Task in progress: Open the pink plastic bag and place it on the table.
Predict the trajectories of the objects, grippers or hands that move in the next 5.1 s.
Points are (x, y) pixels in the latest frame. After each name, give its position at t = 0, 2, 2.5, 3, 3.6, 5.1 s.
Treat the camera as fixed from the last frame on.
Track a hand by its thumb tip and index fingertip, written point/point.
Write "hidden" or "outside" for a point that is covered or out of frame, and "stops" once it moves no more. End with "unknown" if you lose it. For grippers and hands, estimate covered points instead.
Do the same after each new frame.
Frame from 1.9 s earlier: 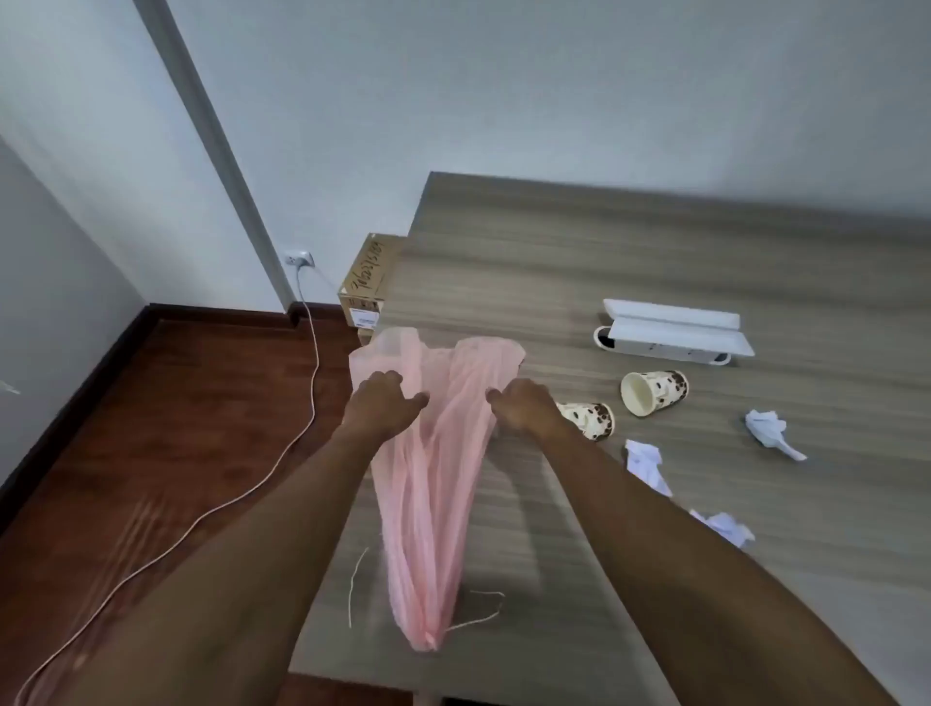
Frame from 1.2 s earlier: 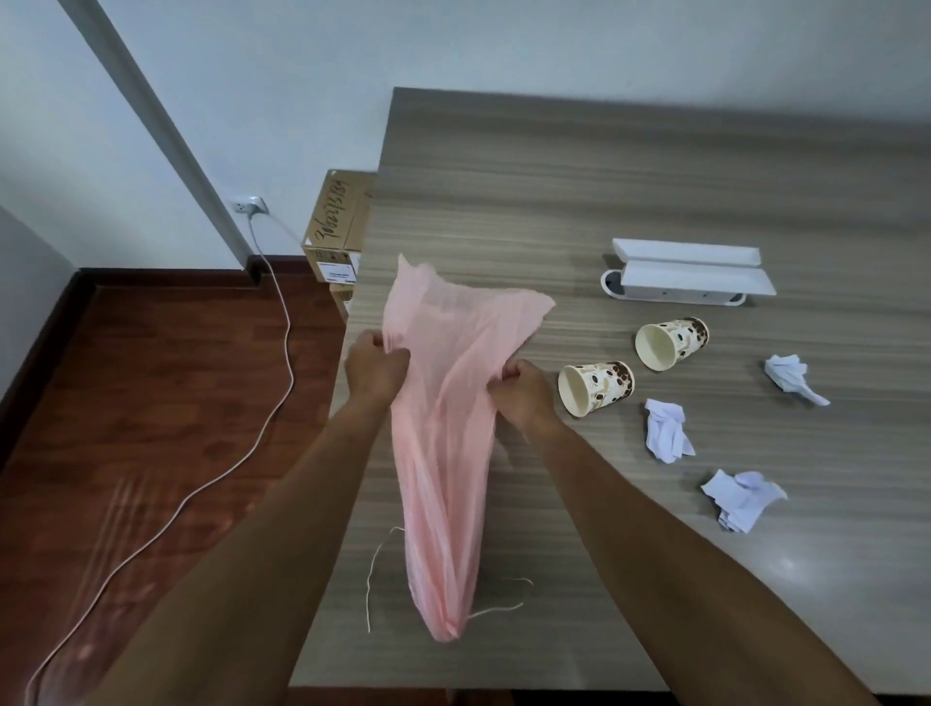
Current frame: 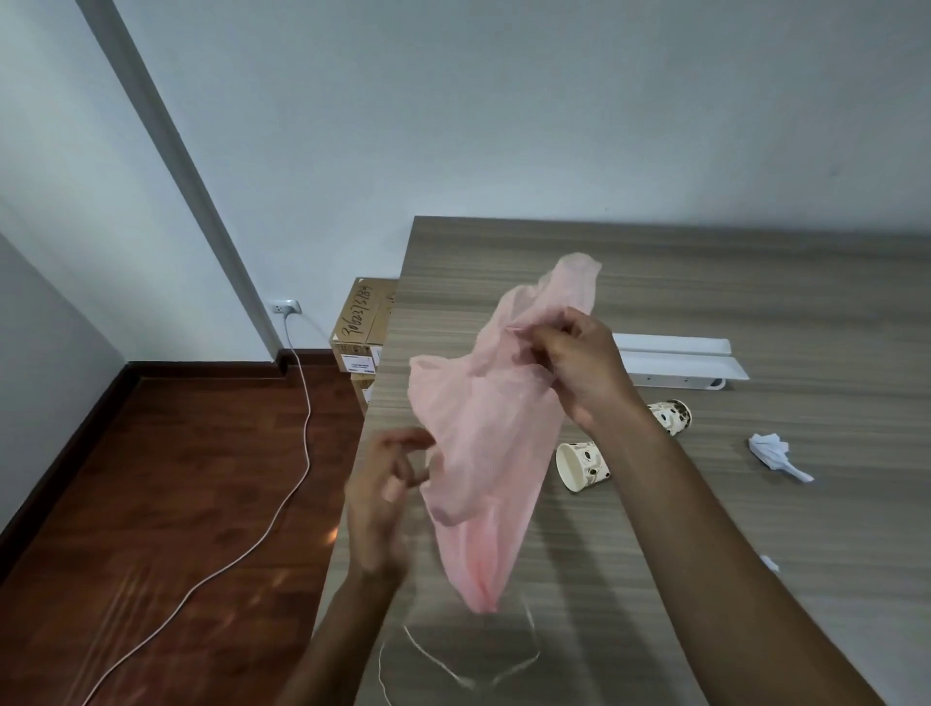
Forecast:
pink plastic bag: (492, 429) (513, 449) (526, 452) (537, 455) (553, 461) (513, 411)
left hand: (379, 451)/(404, 483) (399, 334)/(412, 336) unknown
right hand: (514, 339)/(526, 329) (649, 325)/(639, 322) unknown

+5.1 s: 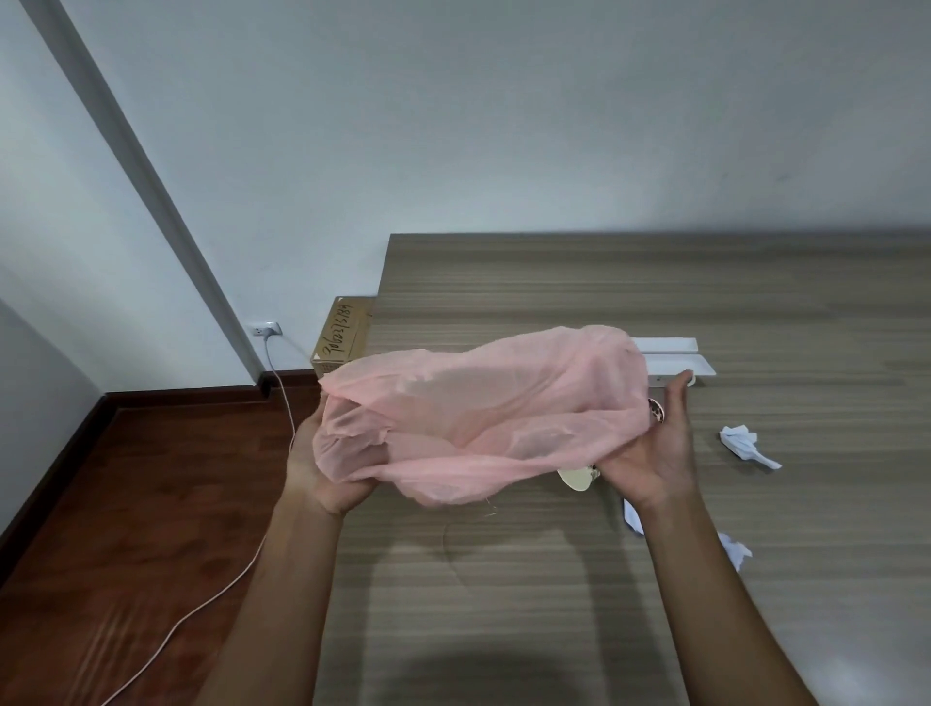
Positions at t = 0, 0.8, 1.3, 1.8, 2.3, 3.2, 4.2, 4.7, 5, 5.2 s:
pink plastic bag: (483, 415) (456, 440) (493, 449) (469, 463) (473, 433) (428, 422) (454, 428) (464, 435) (472, 442) (468, 459)
left hand: (344, 402)/(365, 396) (371, 456)/(384, 437) (435, 432)/(439, 431) (336, 448)/(347, 449) (410, 365)/(407, 332) (356, 334)/(339, 336) (369, 356)/(384, 372) (370, 371)/(367, 375) (382, 399)/(385, 412) (371, 396)/(378, 405)
right hand: (670, 362)/(591, 361) (525, 426)/(526, 413) (547, 387)/(531, 390) (582, 431)/(560, 425) (552, 394)/(527, 410) (532, 431)/(545, 436) (550, 369)/(549, 374) (544, 398)/(572, 357) (495, 412)/(514, 393) (475, 474)/(485, 487)

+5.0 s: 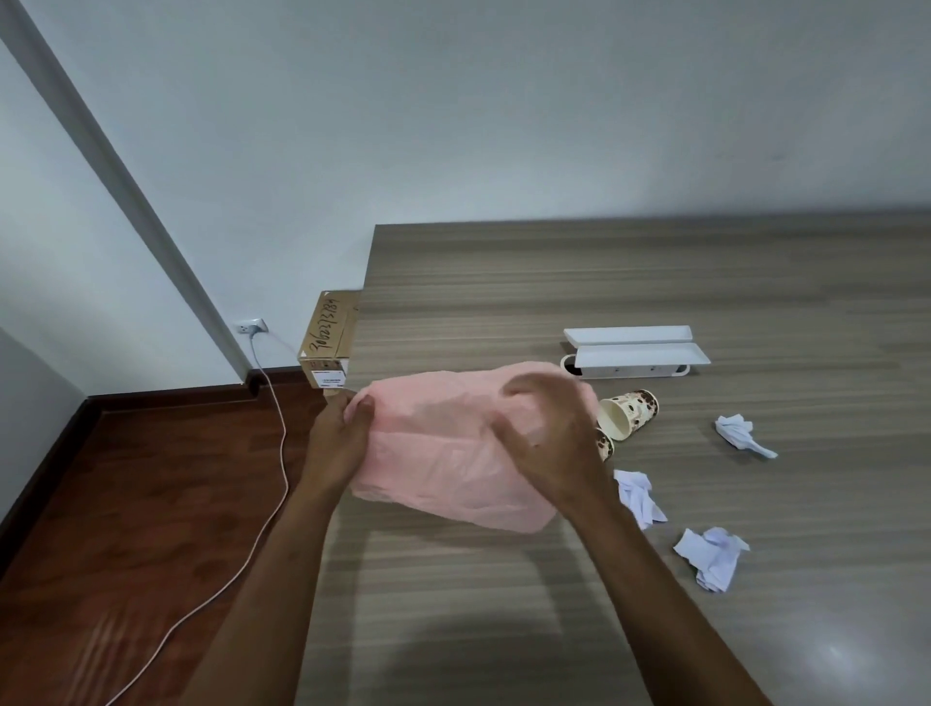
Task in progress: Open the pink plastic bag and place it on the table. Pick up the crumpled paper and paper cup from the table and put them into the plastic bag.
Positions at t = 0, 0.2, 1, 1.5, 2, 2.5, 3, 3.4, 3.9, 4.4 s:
pink plastic bag: (463, 444) (458, 463) (474, 484) (484, 474) (482, 503) (483, 509) (464, 490) (474, 491) (491, 493) (466, 482)
crumpled white paper: (639, 498) (639, 498) (639, 498) (639, 498) (639, 498) (639, 498) (639, 498) (631, 493) (503, 493) (535, 500)
patterned paper cup: (602, 445) (602, 445) (602, 445) (602, 445) (602, 445) (602, 445) (602, 445) (602, 445) (602, 445) (578, 464)
left hand: (367, 402)/(371, 416) (355, 399)/(363, 409) (425, 497)/(437, 441) (445, 482)/(438, 438) (416, 546)/(459, 499) (451, 470)/(435, 414) (393, 445)/(389, 442) (404, 453)/(403, 450) (426, 446)/(427, 439) (394, 436)/(395, 433)
right hand: (484, 415)/(504, 394) (466, 478)/(477, 491) (521, 513)/(499, 454) (532, 492)/(520, 442) (478, 463)/(490, 393) (481, 533)/(480, 459) (626, 467)/(636, 445) (623, 513)/(634, 486) (494, 503)/(491, 460) (588, 490)/(574, 435)

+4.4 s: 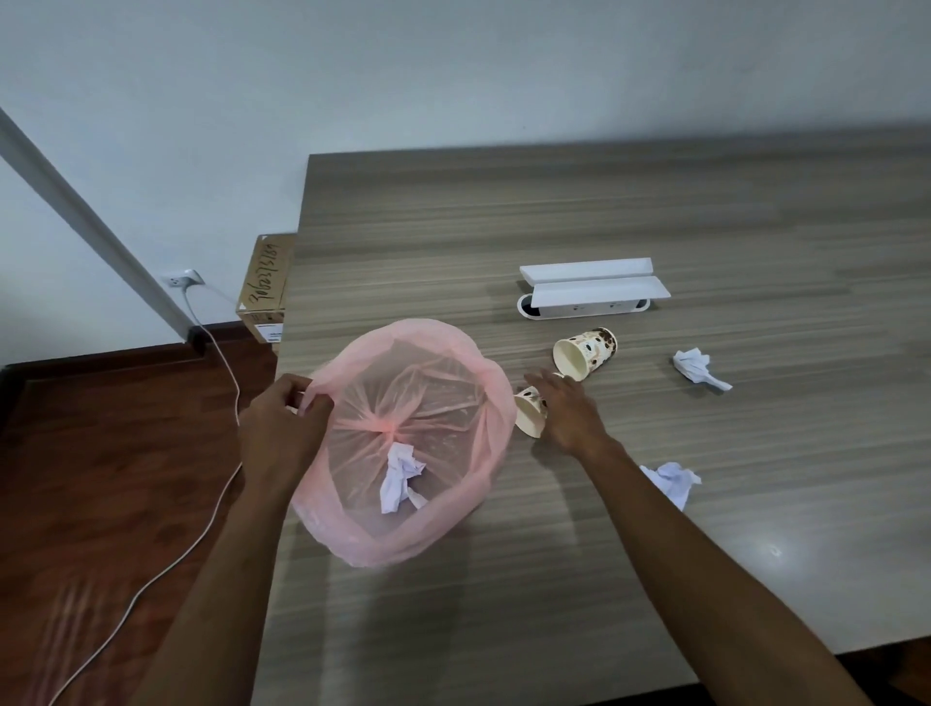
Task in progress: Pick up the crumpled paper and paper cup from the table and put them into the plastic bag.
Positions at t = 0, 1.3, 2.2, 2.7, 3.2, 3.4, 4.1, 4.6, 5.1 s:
pink plastic bag: (407, 440) (487, 425) (473, 412) (480, 418) (496, 423) (506, 428) (572, 444) (554, 461) (564, 456)
patterned paper cup: (532, 410) (505, 420) (523, 410) stops
patterned paper cup: (585, 352) (585, 352) (570, 376) (597, 338) (476, 483) stops
crumpled white paper: (672, 483) (672, 483) (672, 483) (672, 483) (672, 483) (672, 483) (656, 499) (584, 394) (521, 473)
left hand: (322, 396)/(323, 392) (419, 367)/(416, 365) (406, 351)/(406, 350) (417, 373)/(418, 371) (447, 387)/(451, 386) (463, 393)/(467, 392) (556, 422)/(561, 423) (506, 456)/(504, 454) (533, 445)/(534, 441)
right hand: (543, 436)/(529, 380) (543, 379)/(553, 356) (581, 371)/(580, 345) (567, 360)/(615, 334) (491, 393)/(514, 405) (617, 408)/(633, 402) (689, 489)/(686, 484) (642, 396)/(655, 390) (643, 389)/(645, 381)

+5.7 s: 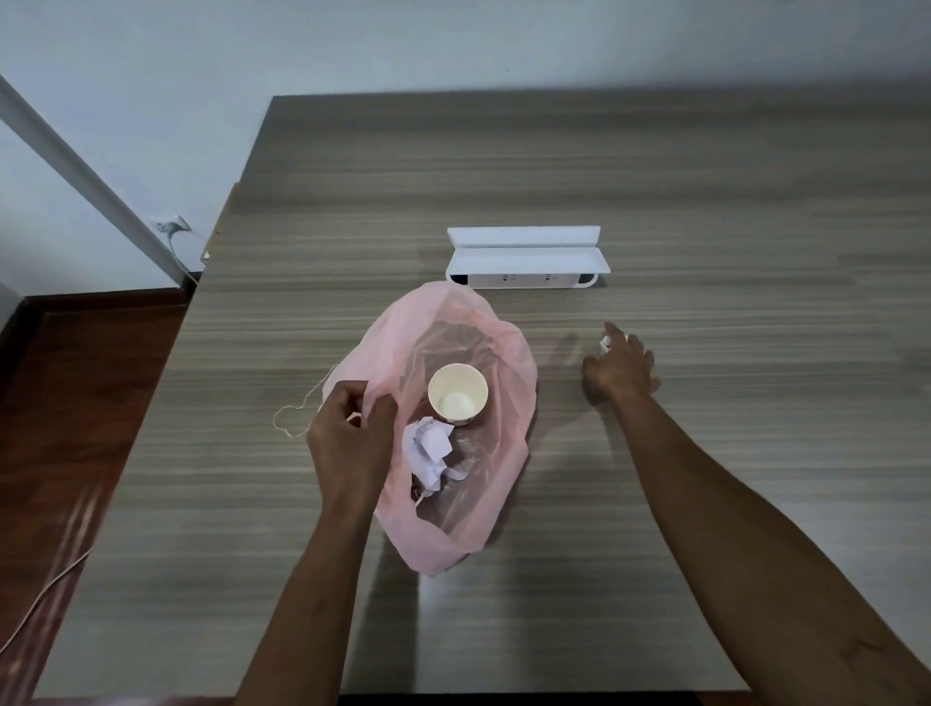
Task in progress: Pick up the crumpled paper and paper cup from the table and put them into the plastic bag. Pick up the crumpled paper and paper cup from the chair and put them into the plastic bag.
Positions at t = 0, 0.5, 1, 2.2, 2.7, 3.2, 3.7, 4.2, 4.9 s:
pink plastic bag: (442, 422) (436, 427) (399, 444) (346, 480) (333, 480) stops
twisted crumpled white paper: (611, 344) (569, 357) (352, 429) stops
left hand: (379, 400)/(383, 399) (366, 415)/(367, 412) (295, 455)/(292, 452) (266, 506)/(194, 439) outside outside outside unknown
right hand: (591, 363)/(605, 334) (548, 356)/(576, 336) (430, 426)/(450, 382) (485, 573)/(505, 553) outside outside outside outside outside

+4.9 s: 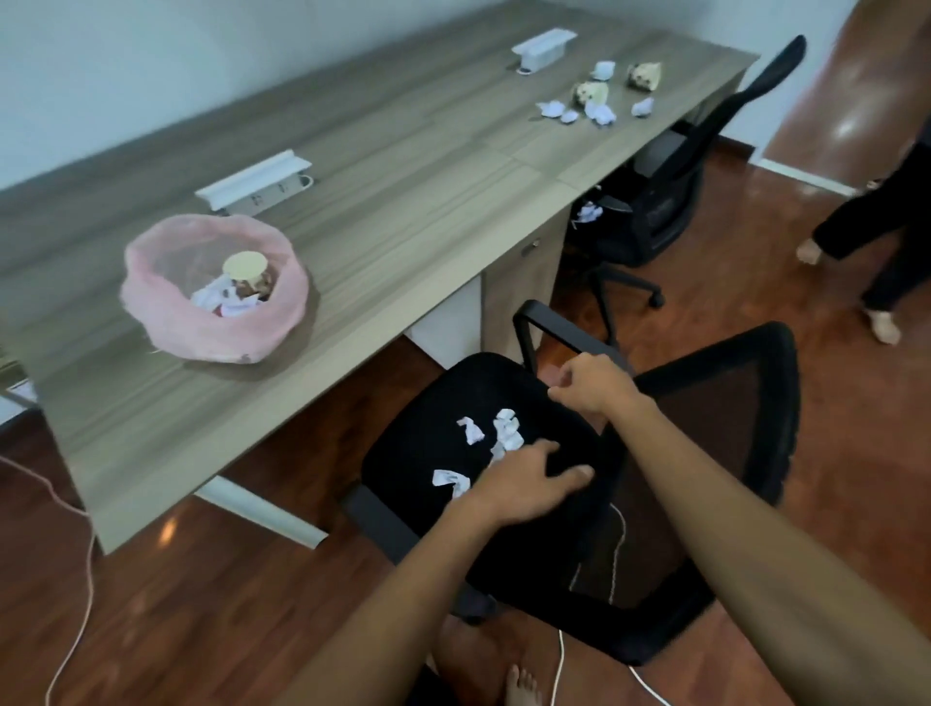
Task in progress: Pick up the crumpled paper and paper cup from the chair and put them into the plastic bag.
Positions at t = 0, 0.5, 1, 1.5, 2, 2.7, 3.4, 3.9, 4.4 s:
pink plastic bag: (215, 288) (213, 283) (251, 296) (358, 287) (359, 294) (364, 295) stops
bent strip of crumpled white paper: (452, 480) (452, 480) (452, 480) (452, 480) (452, 480) (438, 481) (400, 258) (357, 274) (357, 274)
left hand: (592, 466)/(558, 442) (234, 292)/(225, 296) (191, 267)/(167, 268) (276, 267)/(267, 254) (295, 265)/(284, 261) (298, 269)/(293, 261) (292, 268)/(288, 259) (305, 268)/(301, 261) (306, 269)/(302, 262)
right hand: (547, 389)/(555, 389) (320, 298)/(339, 307) (300, 296)/(305, 302) (394, 303)/(398, 312) (426, 338)/(420, 362) (449, 478)/(448, 473) (391, 254)/(411, 255) (442, 323)/(441, 333) (441, 428)/(453, 419)

